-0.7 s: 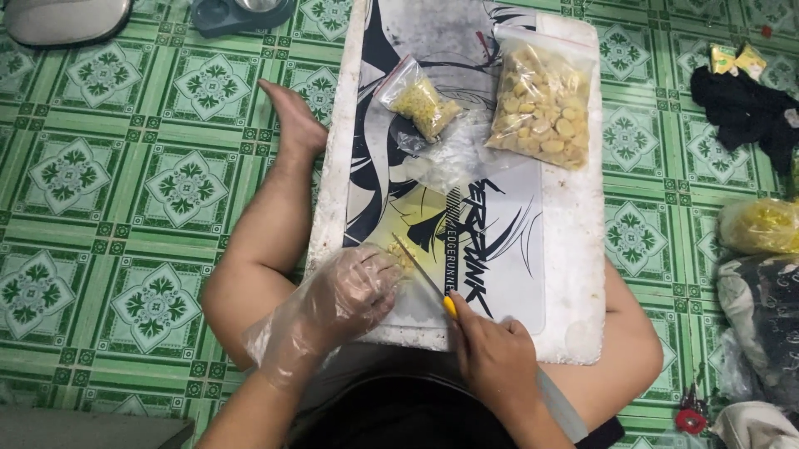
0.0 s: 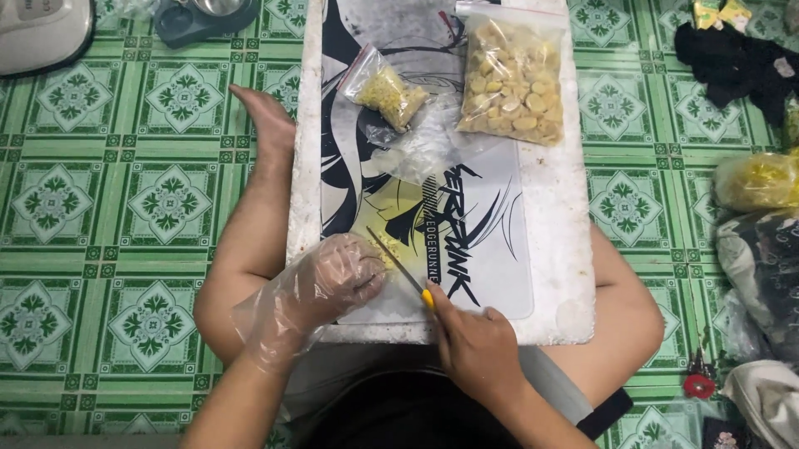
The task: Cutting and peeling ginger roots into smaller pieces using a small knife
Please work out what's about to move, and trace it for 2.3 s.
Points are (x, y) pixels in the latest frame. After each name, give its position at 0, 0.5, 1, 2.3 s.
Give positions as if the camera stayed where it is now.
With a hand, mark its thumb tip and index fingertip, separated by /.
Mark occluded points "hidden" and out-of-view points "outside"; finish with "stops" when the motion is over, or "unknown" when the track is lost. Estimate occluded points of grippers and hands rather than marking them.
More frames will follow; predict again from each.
right hand: (436, 317)/(435, 279) (431, 321)/(431, 283) (424, 327)/(421, 282) (438, 329)/(434, 280)

